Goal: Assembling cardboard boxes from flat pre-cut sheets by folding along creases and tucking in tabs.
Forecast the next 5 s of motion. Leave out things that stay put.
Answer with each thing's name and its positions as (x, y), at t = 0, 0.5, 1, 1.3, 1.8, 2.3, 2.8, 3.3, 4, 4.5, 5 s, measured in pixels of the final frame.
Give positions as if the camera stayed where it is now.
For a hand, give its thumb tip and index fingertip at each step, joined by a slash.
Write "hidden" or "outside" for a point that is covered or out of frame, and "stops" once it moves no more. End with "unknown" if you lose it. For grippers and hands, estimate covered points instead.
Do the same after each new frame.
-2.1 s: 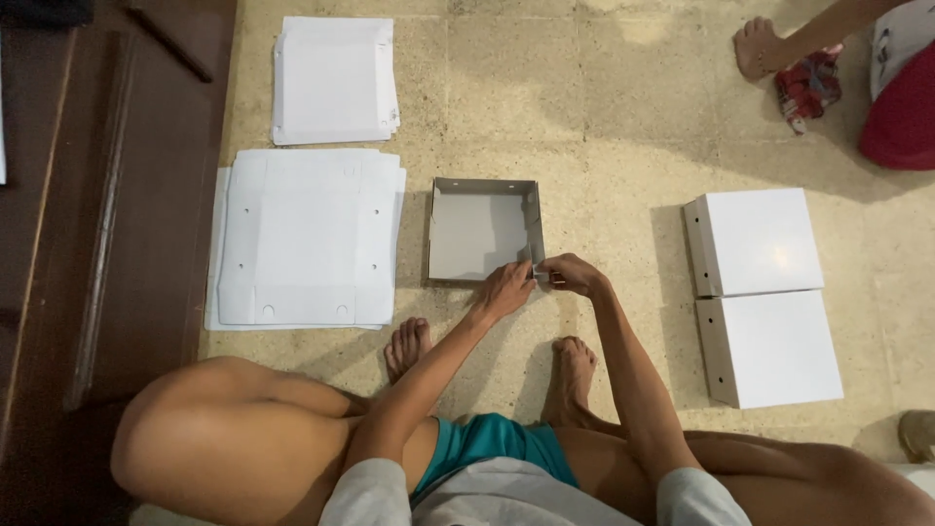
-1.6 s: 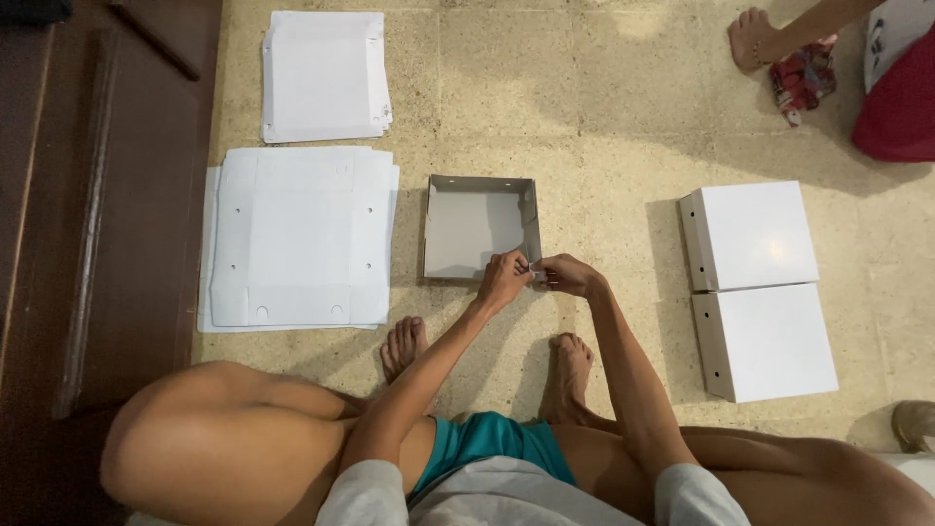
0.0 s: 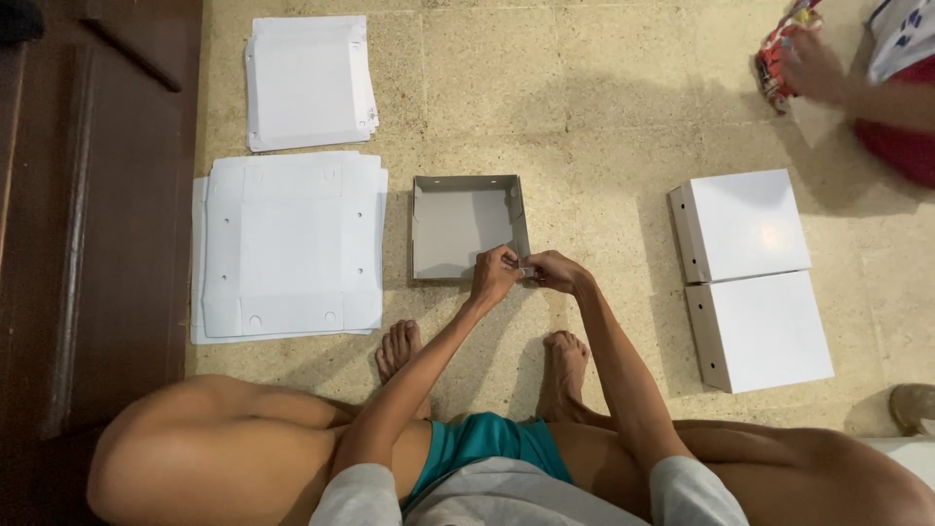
open cardboard box with grey interior: (469, 228) (469, 225) (471, 222) (473, 225) (472, 220) (474, 219) (471, 221) (466, 216) (466, 215) (463, 211) (467, 205)

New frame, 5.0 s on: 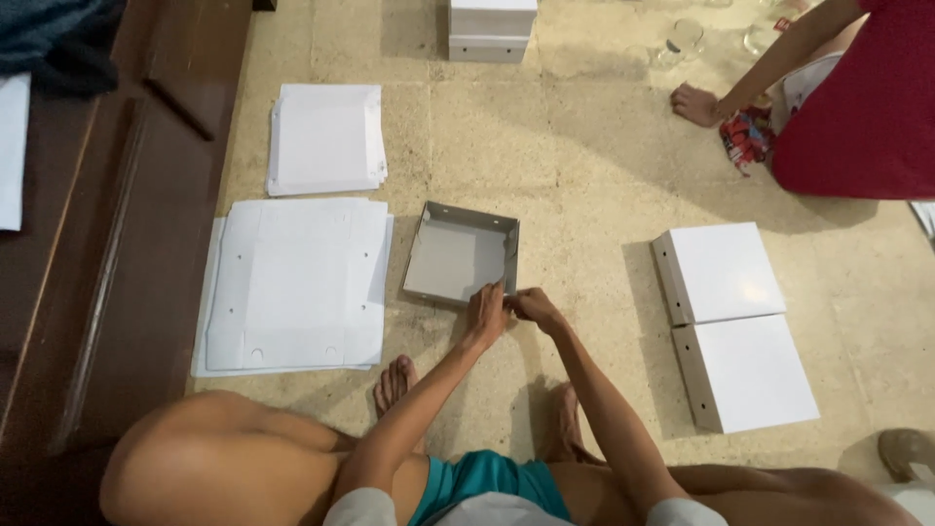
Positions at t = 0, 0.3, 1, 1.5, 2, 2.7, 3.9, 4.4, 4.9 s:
open cardboard box with grey interior: (462, 256) (460, 259) (463, 259) (464, 264) (463, 262) (465, 260) (482, 267) stops
left hand: (506, 309)/(500, 300) (501, 310)/(500, 305) (499, 313)/(503, 297) (508, 313)/(501, 305) (503, 309)/(499, 303) (516, 317)/(501, 303) (470, 315)/(470, 320) stops
right hand: (505, 304)/(506, 310) (507, 307)/(505, 313) (503, 310)/(503, 314) (511, 311)/(512, 316) (506, 313)/(506, 315) (507, 309)/(505, 309) (501, 320)/(496, 315) (506, 324)/(512, 326) (508, 327)/(508, 322)

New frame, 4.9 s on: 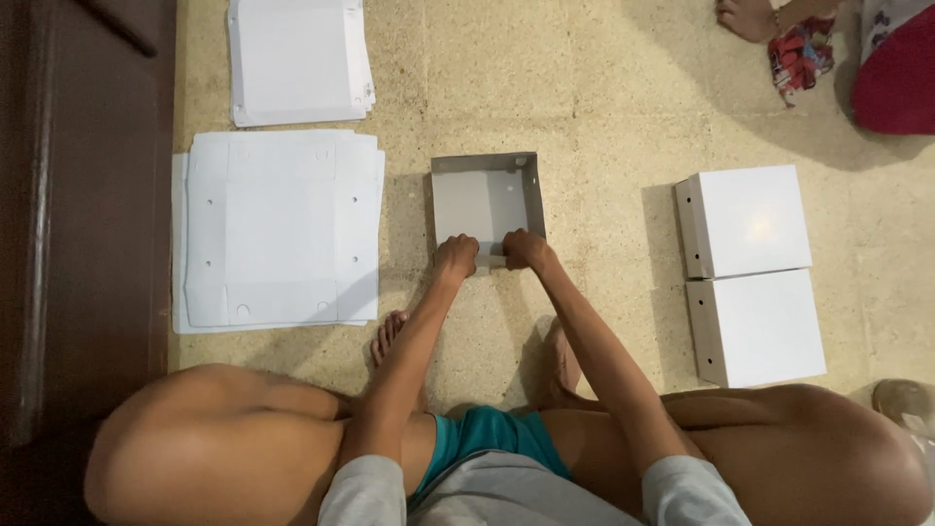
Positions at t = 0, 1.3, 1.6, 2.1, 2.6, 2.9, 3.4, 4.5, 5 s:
open cardboard box with grey interior: (488, 206) (484, 221) (483, 228) (486, 221) (483, 222) (490, 216) (502, 204) (497, 218) (477, 229)
left hand: (466, 255)/(468, 262) (515, 296)/(499, 272) (461, 284)/(462, 266) (463, 273)/(464, 276) (463, 261)/(466, 265) (481, 281)/(479, 274) (464, 252)/(469, 250) (479, 253)/(477, 264) (517, 313)/(504, 277)
right hand: (512, 265)/(511, 259) (529, 237)/(528, 241) (517, 255)/(508, 233) (504, 277)/(500, 267) (499, 274)/(495, 260) (503, 267)/(498, 262) (508, 257)/(504, 240) (509, 268)/(501, 257) (518, 254)/(514, 253)

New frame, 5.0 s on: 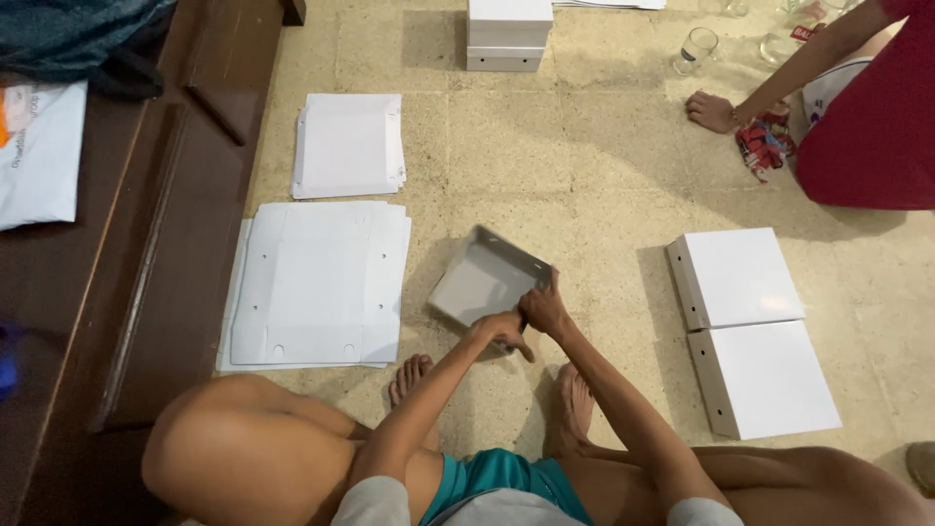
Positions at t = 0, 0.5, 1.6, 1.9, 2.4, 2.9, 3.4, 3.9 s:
open cardboard box with grey interior: (492, 285) (498, 289) (510, 283) (503, 280) (502, 278) (502, 277) (493, 275) (478, 257)
left hand: (529, 362)/(517, 330) (481, 340)/(482, 330) (492, 310)/(501, 297) (488, 319)/(478, 315) (474, 315)/(474, 323) (472, 314)/(474, 323) (506, 336)/(502, 329) (442, 272)/(418, 251)
right hand: (530, 309)/(526, 309) (508, 339)/(509, 320) (512, 337)/(506, 313) (514, 339)/(510, 336) (530, 328)/(525, 328) (528, 324)/(519, 322) (535, 301)/(525, 298) (524, 282)/(531, 273)

